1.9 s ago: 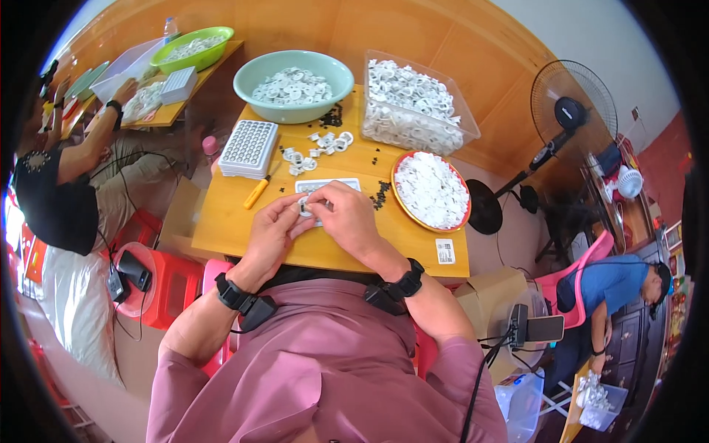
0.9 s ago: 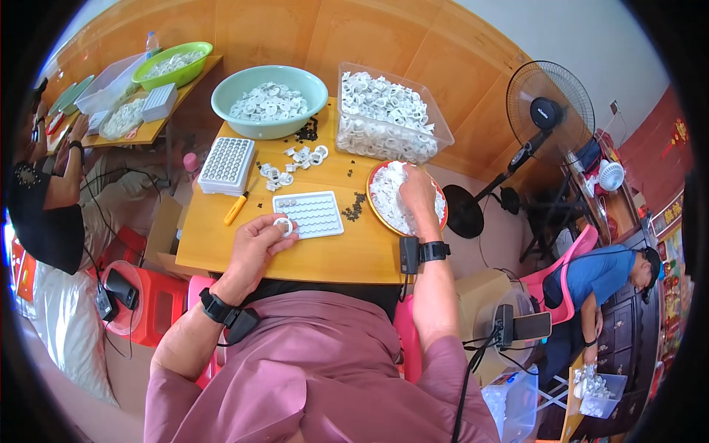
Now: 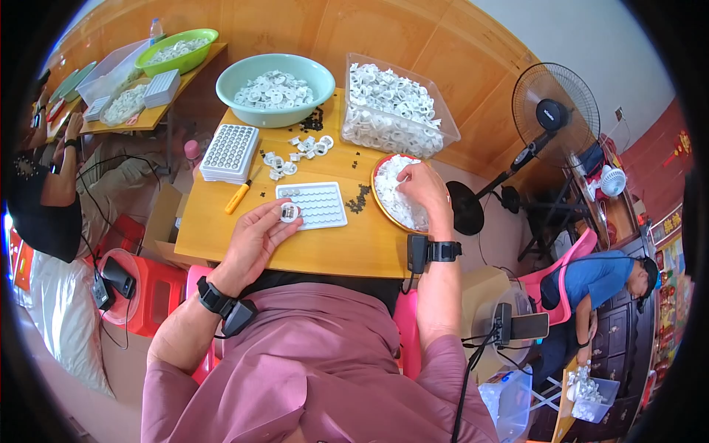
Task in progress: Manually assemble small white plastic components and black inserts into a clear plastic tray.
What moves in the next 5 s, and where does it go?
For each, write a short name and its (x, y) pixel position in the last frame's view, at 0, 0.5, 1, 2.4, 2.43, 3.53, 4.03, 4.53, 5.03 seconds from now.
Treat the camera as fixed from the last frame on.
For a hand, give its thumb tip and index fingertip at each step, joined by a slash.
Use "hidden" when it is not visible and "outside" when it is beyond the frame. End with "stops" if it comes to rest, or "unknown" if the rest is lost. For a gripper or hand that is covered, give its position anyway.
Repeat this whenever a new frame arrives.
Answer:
small white plastic cover: hidden (404, 171) (383, 180) (294, 210) (294, 210) (291, 218) hidden hidden hidden
right hand: (403, 187)/(403, 182) (406, 169)/(405, 169) (390, 181)/(386, 175) (303, 209)/(300, 204) (303, 209)/(300, 204) (297, 213)/(295, 210) (297, 212)/(295, 199) (296, 215)/(294, 204) (294, 213)/(293, 206)

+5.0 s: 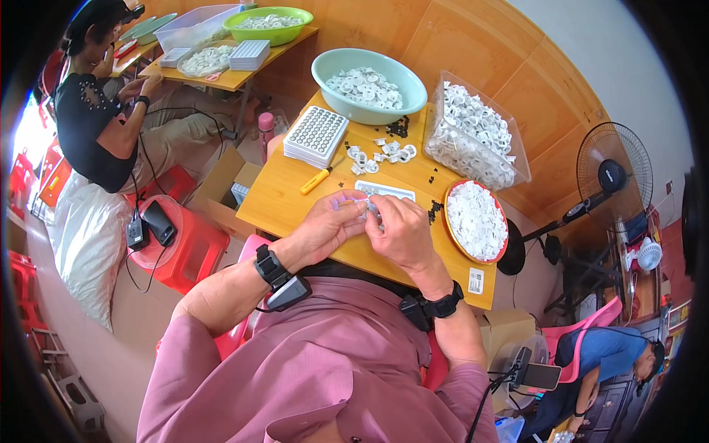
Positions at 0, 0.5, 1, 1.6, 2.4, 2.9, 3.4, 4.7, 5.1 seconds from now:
white round plastic housing: (372, 166) (372, 166) (372, 166) (372, 166) (372, 167) (374, 198) (367, 204) (350, 178) (350, 180)
left hand: (361, 202)/(367, 197) (357, 196)/(362, 185) (359, 198)/(365, 188) (363, 203)/(369, 197) (358, 196)/(365, 199) (363, 198)/(365, 193) (359, 198)/(362, 196) (339, 177)/(352, 170) (340, 178)/(352, 172)
right hand: (372, 211)/(374, 204) (372, 211)/(379, 194) (369, 212)/(375, 199) (375, 211)/(374, 203) (377, 167)/(376, 159) (383, 187)/(376, 186) (373, 200)/(372, 195) (394, 193)/(389, 184) (388, 206)/(376, 198)

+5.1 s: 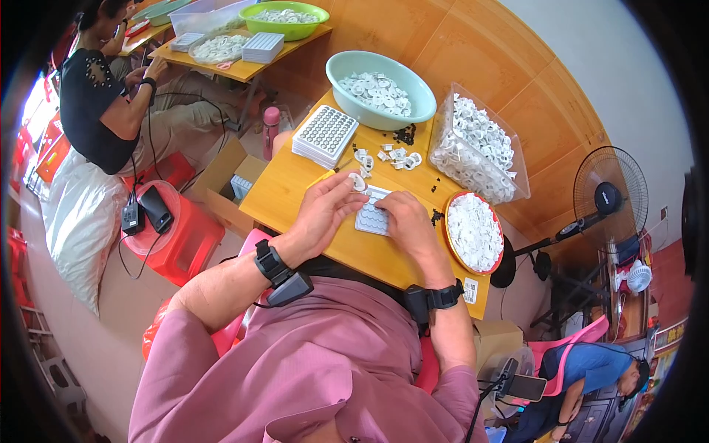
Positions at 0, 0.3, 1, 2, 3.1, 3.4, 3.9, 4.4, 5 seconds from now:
white round plastic housing: (357, 183) (363, 188) (372, 200) (365, 197) (368, 203) (367, 203) (367, 205) (362, 204) (358, 209)
left hand: (347, 180)/(359, 175) (353, 185)/(365, 181) (358, 192)/(373, 189) (356, 191)/(368, 190) (359, 194)/(372, 194) (359, 194)/(372, 195) (360, 196)/(371, 196) (351, 196)/(361, 196) (360, 207)/(364, 205)
right hand: (391, 211)/(380, 202) (390, 207)/(386, 204) (388, 203)/(388, 198) (392, 198)/(392, 193) (381, 203)/(383, 201) (377, 207)/(378, 203) (375, 206)/(377, 204) (373, 203)/(376, 203) (444, 205)/(438, 198)

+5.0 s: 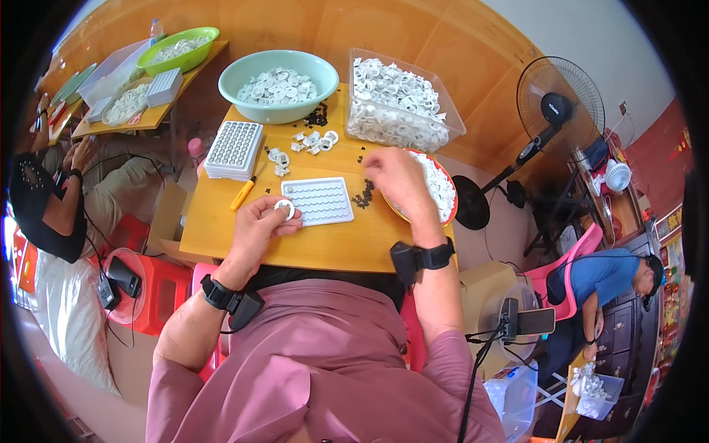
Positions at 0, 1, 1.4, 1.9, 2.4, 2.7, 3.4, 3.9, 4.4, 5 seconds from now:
white round plastic housing: (285, 209) (294, 207) (302, 207) (300, 209) (301, 209) (300, 210) (299, 211) (296, 216) (301, 204) (299, 207)
small white plastic cover: hidden (400, 161) (332, 184) (301, 206) (301, 208) (301, 209) (299, 210) (295, 213) hidden hidden
left hand: (284, 207)/(290, 203) (279, 202)/(294, 198) (286, 202)/(301, 197) (289, 202)/(305, 197) (291, 203)/(306, 198) (291, 204)/(305, 200) (296, 209)/(298, 202) (294, 211)/(294, 209) (286, 200)/(297, 197) (288, 201)/(300, 200)
right hand: (372, 172)/(365, 168) (399, 153)/(397, 152) (338, 183)/(336, 180) (309, 205)/(308, 200) (310, 204)/(308, 201) (308, 205)/(308, 202) (309, 206)/(307, 201) (302, 209)/(300, 205) (301, 207)/(300, 194) (298, 208)/(299, 202)

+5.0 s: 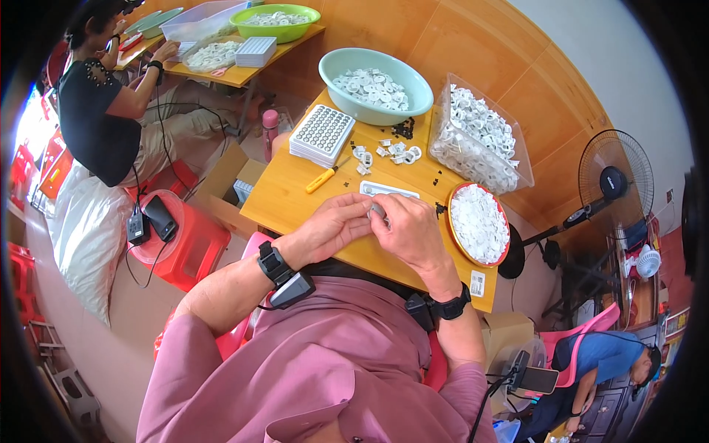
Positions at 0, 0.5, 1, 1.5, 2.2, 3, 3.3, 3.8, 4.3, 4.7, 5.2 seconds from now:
white round plastic housing: (363, 168) (363, 168) (363, 168) (363, 168) (363, 168) (369, 196) (370, 197) (374, 201) (350, 181) (354, 184) (363, 191)
left hand: (366, 201)/(377, 203) (364, 199)/(374, 202) (365, 195)/(370, 194) (364, 195)/(369, 197) (361, 196)/(369, 201) (359, 192)/(373, 191) (360, 193)/(374, 189) (362, 195)/(374, 192) (338, 176)/(347, 172) (342, 178)/(352, 175) (351, 185)/(362, 183)
right hand: (377, 211)/(379, 205) (375, 209)/(377, 201) (370, 212)/(375, 199) (373, 210)/(378, 196) (377, 158)/(377, 152) (379, 203)/(379, 198) (378, 204)/(378, 194) (388, 200)/(382, 190) (381, 207)/(369, 194) (390, 201)/(384, 199) (391, 201)/(390, 200)

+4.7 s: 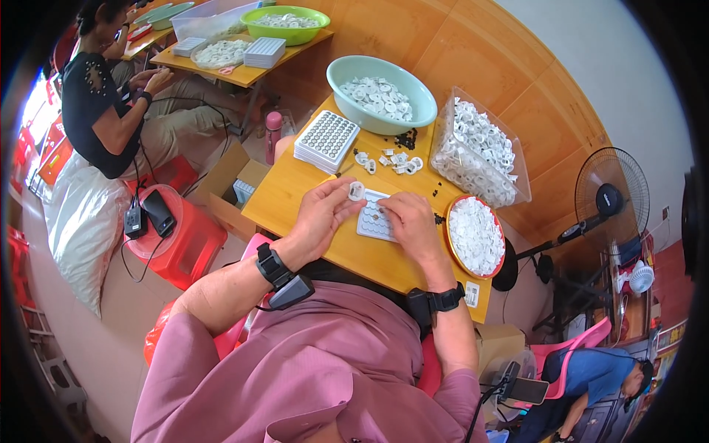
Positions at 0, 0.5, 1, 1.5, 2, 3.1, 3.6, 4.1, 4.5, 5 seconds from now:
white round plastic housing: (357, 192) (365, 199) (369, 206) (370, 207) (370, 208) (362, 200) (368, 205) (368, 207) stops
silver button cell battery: (380, 207) (387, 208) (373, 207) (370, 208) (370, 209) (362, 201) hidden hidden hidden hidden
left hand: (345, 185)/(355, 182) (354, 192)/(364, 190) (360, 199)/(370, 196) (361, 201)/(371, 197) (361, 201)/(370, 199) (352, 193)/(363, 192) (358, 198)/(368, 196) (359, 200)/(370, 198) (361, 203)/(370, 201) (358, 206)/(366, 203)
right hand: (390, 210)/(385, 207) (391, 210)/(390, 209) (382, 207)/(383, 206) (380, 210)/(381, 210) (377, 212)/(378, 211) (380, 216)/(379, 212) (382, 210)/(382, 205) (379, 210)/(381, 211) (377, 213)/(379, 212) (374, 212)/(375, 209)

